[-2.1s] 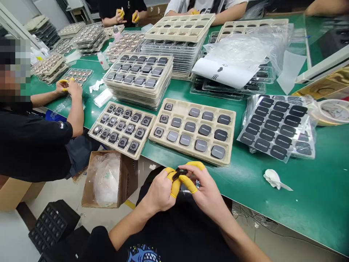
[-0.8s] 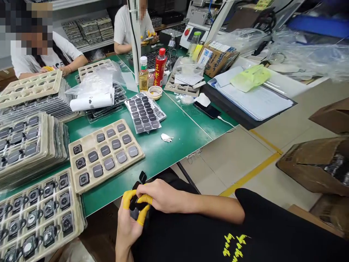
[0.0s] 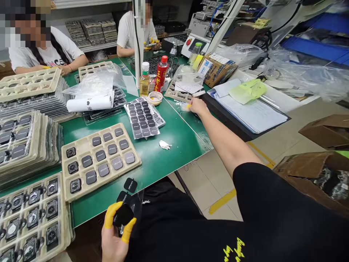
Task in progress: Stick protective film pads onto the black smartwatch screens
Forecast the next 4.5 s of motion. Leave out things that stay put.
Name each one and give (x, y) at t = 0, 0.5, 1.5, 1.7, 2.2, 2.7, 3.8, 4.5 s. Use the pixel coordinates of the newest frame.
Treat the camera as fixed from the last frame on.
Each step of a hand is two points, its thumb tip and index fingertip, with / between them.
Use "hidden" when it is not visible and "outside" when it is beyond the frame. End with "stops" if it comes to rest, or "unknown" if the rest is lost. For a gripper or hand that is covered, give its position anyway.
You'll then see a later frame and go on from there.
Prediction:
black smartwatch body: (124, 215) (122, 213) (128, 215) (127, 215) (124, 213) (125, 218) (127, 220) (124, 225)
small white cleaning cloth: (165, 145) (165, 145) (130, 195) (128, 212) (130, 201) (121, 220) (120, 214) (117, 232)
clear backing strip with black film pads: (130, 198) (127, 193) (137, 210) (136, 198) (134, 206) (131, 203) (119, 228) hidden
left hand: (129, 215)/(120, 205) (133, 213)/(122, 201) (137, 226)/(129, 202) (135, 228)/(128, 203) (134, 224)/(123, 201) (137, 231)/(127, 205) (136, 233)/(128, 206) (139, 241)/(130, 209)
right hand: (184, 103)/(188, 100) (169, 139)/(169, 135) (138, 198)/(128, 201) (140, 210)/(128, 219) (139, 201)/(133, 201) (132, 221)/(124, 221) (132, 217)/(127, 219) (131, 230)/(123, 235)

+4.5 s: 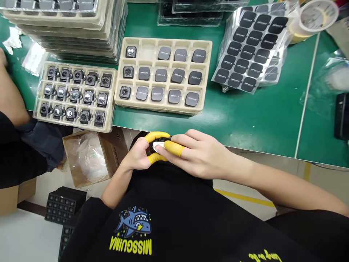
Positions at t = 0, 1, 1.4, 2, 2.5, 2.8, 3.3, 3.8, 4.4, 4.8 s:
small white cleaning cloth: (158, 146) (171, 139) (159, 151) (164, 151) (172, 137) (167, 149) (203, 124) (241, 122) (261, 107) (261, 107)
clear backing strip with black film pads: hidden (168, 145) (152, 146) (151, 144) (169, 144) (176, 138) (171, 139) (176, 136) (180, 137) (177, 142)
black protective film pad: hidden hidden hidden hidden hidden (187, 134) (180, 133) (185, 130) (189, 131) (187, 139)
left hand: (170, 164)/(171, 138) (164, 160)/(164, 135) (165, 163)/(168, 138) (164, 161)/(166, 138) (163, 153)/(161, 131) (165, 158)/(165, 132) (161, 156)/(157, 132) (165, 154)/(161, 129) (168, 158)/(166, 133) (164, 161)/(163, 138)
right hand: (170, 153)/(159, 151) (182, 146)/(170, 142) (171, 155)/(160, 153) (176, 156)/(164, 155) (183, 143)/(171, 142) (179, 156)/(166, 156) (213, 128)/(196, 123) (245, 130)/(243, 123) (221, 131)/(236, 105) (188, 141)/(188, 132)

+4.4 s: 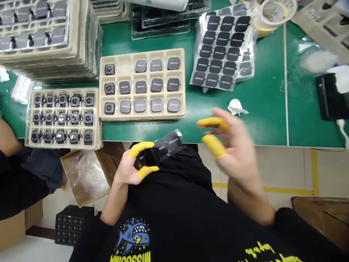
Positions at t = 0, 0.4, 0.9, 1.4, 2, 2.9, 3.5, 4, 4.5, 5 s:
black smartwatch body: (152, 156) (150, 162) (150, 163) (151, 163) (151, 162) (148, 162) (147, 160) (144, 161) stops
clear backing strip with black film pads: (165, 147) (164, 152) (163, 151) (164, 154) (163, 152) (160, 155) (160, 157) (159, 160) (158, 163) (160, 167)
black protective film pad: (173, 140) (173, 148) (173, 146) (175, 149) (172, 147) (170, 150) (168, 149) (167, 151) (168, 150) (167, 156)
left hand: (158, 170)/(152, 146) (155, 174)/(150, 151) (155, 174)/(149, 151) (156, 173)/(152, 152) (155, 172)/(152, 152) (152, 171)/(149, 153) (152, 170)/(149, 150) (149, 176)/(147, 152) (146, 178)/(146, 152) (147, 175)/(145, 150)
right hand: (204, 136)/(211, 110) (173, 152)/(171, 142) (169, 153)/(186, 132) (172, 150)/(180, 136) (171, 149)/(173, 139) (162, 155)/(164, 152) (162, 157)/(160, 156) (160, 160)/(160, 164) (162, 155)/(163, 140) (169, 155)/(168, 157)

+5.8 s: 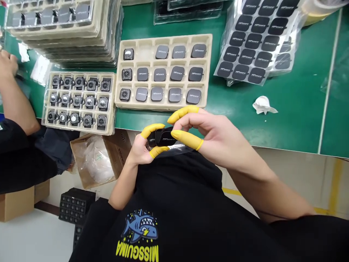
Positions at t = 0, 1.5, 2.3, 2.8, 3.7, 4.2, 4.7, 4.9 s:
black smartwatch body: (162, 138) (159, 140) (158, 139) (158, 142) (141, 50) stops
black smartwatch body: (125, 95) (125, 95) (125, 95) (125, 95) (125, 95) (121, 95) (122, 95) (130, 139)
clear backing strip with black film pads: (176, 147) (171, 147) (170, 145) (148, 146) (151, 146) (146, 143) (137, 138) (141, 127)
black protective film pad: (168, 137) (159, 139) (158, 139) (158, 141) (141, 50) stops
left hand: (168, 152)/(162, 127) (165, 155)/(160, 129) (164, 154)/(159, 129) (165, 159)/(161, 134) (135, 142)/(139, 133) (131, 143)/(140, 144) (128, 141)/(133, 140) (135, 143)/(135, 131)
right hand: (171, 134)/(174, 138) (162, 139)/(165, 142) (167, 137)/(163, 119) (155, 142)/(160, 140) (144, 40)/(139, 45) (122, 98)/(124, 94) (122, 100)/(118, 92) (134, 130)/(135, 127)

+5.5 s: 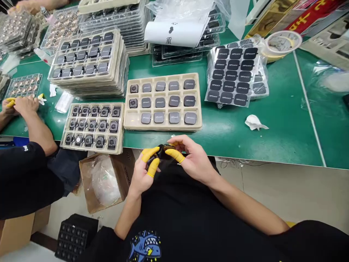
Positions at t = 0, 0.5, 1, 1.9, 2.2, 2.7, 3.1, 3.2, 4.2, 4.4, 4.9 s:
black smartwatch body: (158, 154) (160, 158) (161, 160) (145, 155) (150, 155) (166, 149) (170, 156) (170, 158) (169, 160) (171, 161) (174, 159)
small white cleaning cloth: (255, 122) (255, 122) (255, 122) (255, 122) (255, 122) (250, 120) (172, 159) (168, 155) (185, 156) (179, 160) (172, 164)
clear backing strip with black film pads: (167, 151) (168, 151) (163, 151) (156, 151) (161, 152) (177, 150) (162, 159) (162, 160) (180, 162) (181, 167) (165, 160)
left hand: (158, 160)/(159, 150) (163, 166)/(163, 149) (168, 169)/(165, 152) (149, 157)/(139, 147) (142, 150)/(141, 146) (173, 158)/(163, 142) (177, 168)/(174, 148) (177, 171)/(174, 150) (174, 176)/(173, 152) (175, 178)/(174, 152) (178, 175)/(176, 152)
right hand: (165, 151)/(165, 147) (162, 155)/(165, 155) (168, 156)/(168, 160) unknown

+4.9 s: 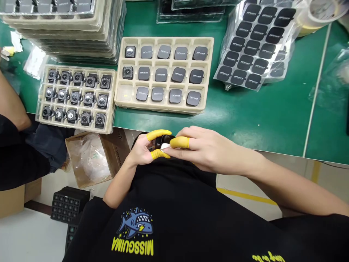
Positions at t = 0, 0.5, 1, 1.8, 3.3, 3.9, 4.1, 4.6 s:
small white cleaning cloth: (165, 148) (176, 142) (176, 156) (178, 156) (167, 145) (176, 145) (176, 136) (185, 140)
clear backing strip with black film pads: (158, 143) (178, 151) (177, 144) (178, 145) (176, 139) (156, 141) (156, 141) (177, 148)
right hand: (180, 150)/(163, 153) (191, 145)/(170, 144) (189, 153)/(175, 157) (191, 157)/(177, 160) (177, 150)/(165, 149) (182, 154)/(170, 155) (184, 145)/(168, 143) (195, 145)/(179, 144)

